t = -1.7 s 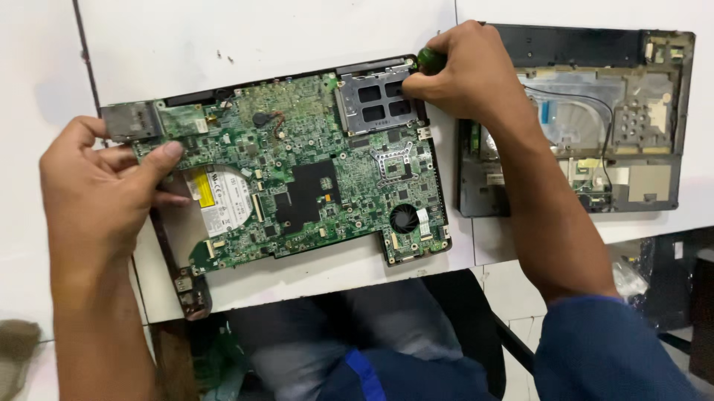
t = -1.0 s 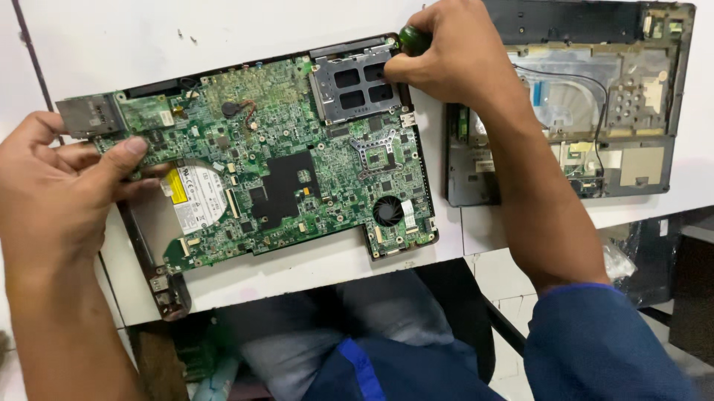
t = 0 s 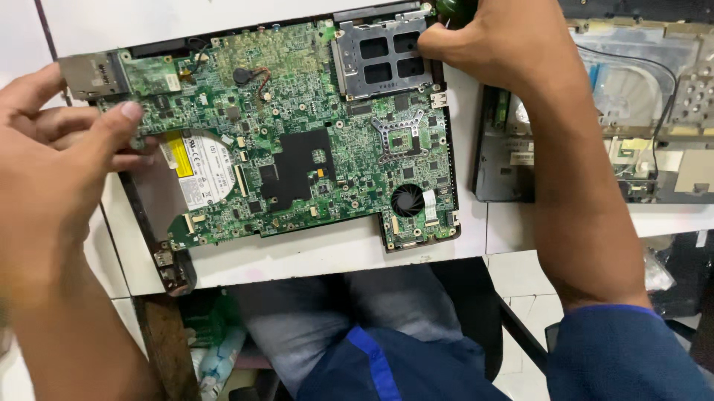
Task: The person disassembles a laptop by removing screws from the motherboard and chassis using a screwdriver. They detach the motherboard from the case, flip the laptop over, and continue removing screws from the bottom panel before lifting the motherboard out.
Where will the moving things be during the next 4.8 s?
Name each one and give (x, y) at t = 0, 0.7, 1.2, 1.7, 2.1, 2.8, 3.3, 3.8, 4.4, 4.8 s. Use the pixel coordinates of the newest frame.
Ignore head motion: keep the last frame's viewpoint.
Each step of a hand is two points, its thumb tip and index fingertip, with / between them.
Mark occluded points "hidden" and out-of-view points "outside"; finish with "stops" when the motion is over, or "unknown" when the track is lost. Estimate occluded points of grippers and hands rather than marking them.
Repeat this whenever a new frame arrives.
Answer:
laptop base with green motherboard: (279, 141) (275, 135) (275, 149) (274, 148) (274, 150) (276, 145) (277, 150) (280, 170) (283, 177) (284, 175)
long green-handled screwdriver: (455, 8) (680, 36) (562, 203) (496, 184) (494, 185) (494, 184) (472, 281) (437, 274) (441, 286) (485, 273)
left hand: (131, 105)/(51, 74) (361, 217)/(356, 220) (367, 230)/(367, 225) (366, 236)/(371, 225) (368, 237)/(371, 234) (393, 257)/(379, 258) (405, 260)/(393, 258) (396, 259)/(392, 267) stops
right hand: (438, 34)/(465, 14) (616, 72)/(624, 78) (579, 211)/(576, 189) (479, 193)/(511, 190) (467, 194)/(514, 195) (463, 193)/(511, 196) (436, 251)/(441, 236) (414, 253)/(432, 257) (412, 258)/(430, 257) (448, 242)/(454, 250)

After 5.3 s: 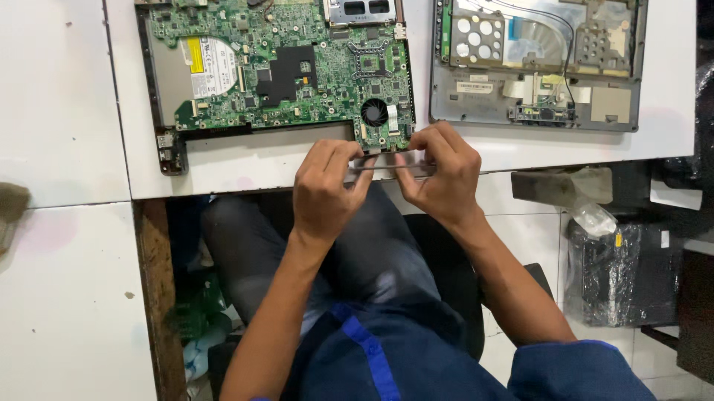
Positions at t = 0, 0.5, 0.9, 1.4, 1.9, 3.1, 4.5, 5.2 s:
laptop base with green motherboard: (276, 56) (281, 57) (284, 64) (284, 61) (282, 52) (277, 47) (267, 16) (255, 13)
long green-handled screwdriver: (424, 166) (448, 165) (464, 219) (443, 217) (417, 220) (487, 151) (478, 178) (457, 161)
left hand: (372, 157)/(362, 156) (370, 156)/(360, 154) (398, 150)/(398, 152) (400, 149)/(402, 153) (400, 151)/(403, 153) (389, 146)/(396, 150) (388, 139)/(395, 139) (369, 127)/(353, 83)
right hand: (398, 151)/(411, 151) (436, 173)/(435, 155) (474, 238)/(457, 211) (448, 236)/(433, 206) (419, 230)/(410, 203) (534, 150)/(543, 182) (484, 187)/(463, 171) (459, 163)/(442, 145)

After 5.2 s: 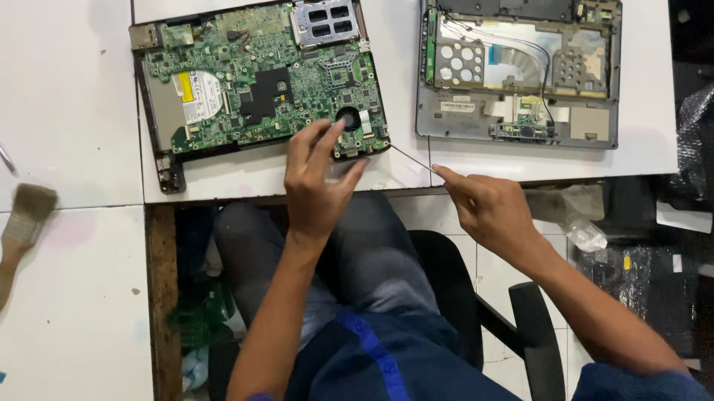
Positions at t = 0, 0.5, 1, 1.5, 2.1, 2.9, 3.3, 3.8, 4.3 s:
long green-handled screwdriver: (448, 179) (439, 178) (438, 178) (439, 181) (448, 183) (423, 88) (421, 80) (418, 69) (415, 71)
left hand: (363, 158)/(344, 123) (336, 157)/(338, 152) (334, 160)/(337, 160) (340, 159)/(336, 156) (340, 163)/(337, 162) (339, 169)/(339, 166) stops
right hand: (451, 181)/(433, 167) (436, 181)/(421, 164) (436, 181)/(422, 165) (440, 187)/(428, 170) (447, 190)/(436, 172) (377, 129)/(412, 118) (373, 119)/(409, 101) stops

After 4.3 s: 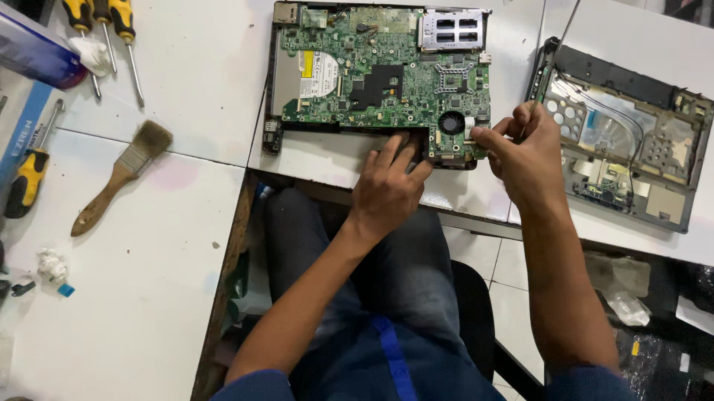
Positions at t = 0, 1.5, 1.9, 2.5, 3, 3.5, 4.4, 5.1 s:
laptop base with green motherboard: (375, 69) (386, 86) (387, 84) (398, 91) (396, 88) (385, 81) (376, 77) (379, 76)
long green-handled screwdriver: (532, 100) (535, 129) (541, 122) (540, 131) (544, 132) (386, 18) (292, 19) outside
left hand: (419, 172)/(424, 170) (293, 150)/(297, 151) (295, 151)/(297, 153) (284, 81)/(264, 63) (302, 61)/(293, 44) (297, 56)/(291, 50) (293, 47)/(286, 54) (294, 45)/(285, 48)
right hand: (474, 130)/(520, 123) (496, 156)/(519, 149) (500, 153)/(524, 148) (497, 160)/(517, 158) (499, 162)/(521, 160) (368, 47)/(369, 32) (309, 46)/(302, 26) (309, 22)/(300, 8)

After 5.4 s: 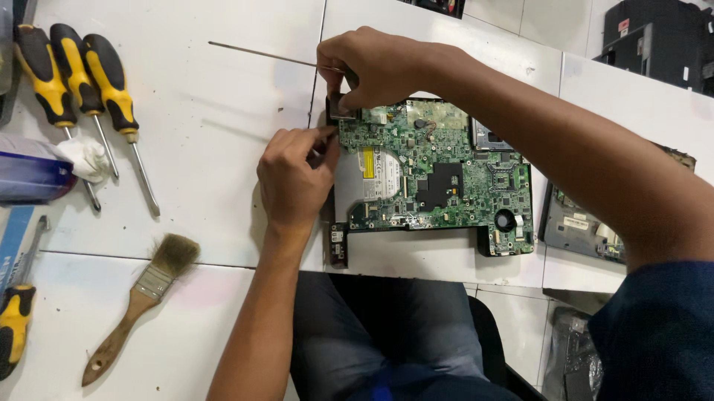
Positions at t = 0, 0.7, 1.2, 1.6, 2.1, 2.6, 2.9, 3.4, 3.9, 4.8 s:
long green-handled screwdriver: (335, 70) (340, 62) (504, 55) (598, 67) (578, 113) (580, 113) (596, 106) (595, 107) (584, 114) (561, 108)
right hand: (348, 107)/(338, 87) (348, 98)/(341, 79) (476, 52)/(482, 50) (591, 69)/(586, 65) (559, 111)/(558, 112) (561, 108)/(566, 112) (572, 91)/(574, 101) (574, 101)/(574, 112) (567, 111)/(566, 113) (551, 113)/(551, 102)

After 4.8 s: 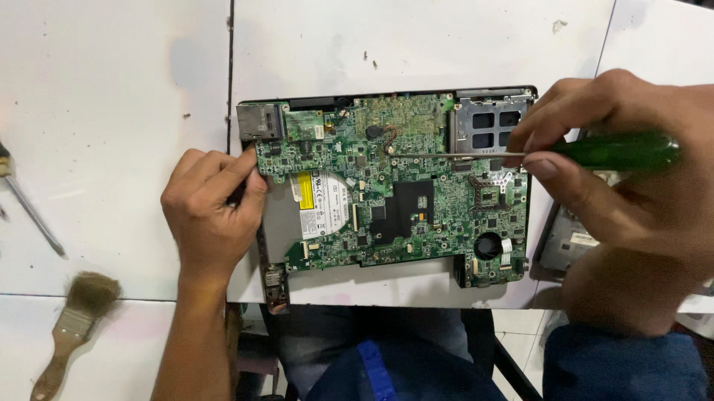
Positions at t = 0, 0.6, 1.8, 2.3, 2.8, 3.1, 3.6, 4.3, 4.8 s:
long green-handled screwdriver: (547, 154) (554, 150) (555, 154) (526, 141) (622, 151) (563, 157) (607, 199) (589, 163) (590, 163)
left hand: (251, 165)/(258, 158) (255, 169)/(260, 158) (256, 167)/(261, 156) (253, 168)/(259, 158) (253, 168)/(258, 158) (254, 167)/(259, 158) (254, 169)/(261, 151) (302, 191)/(261, 155) (276, 200)/(260, 149)
right hand: (528, 162)/(535, 138) (539, 158)/(543, 132) (540, 155)/(542, 135) (494, 116)/(520, 132) (614, 151)/(573, 173) (546, 148)/(585, 130) (585, 207)/(592, 201) (571, 160)/(584, 153) (554, 159)/(582, 150)

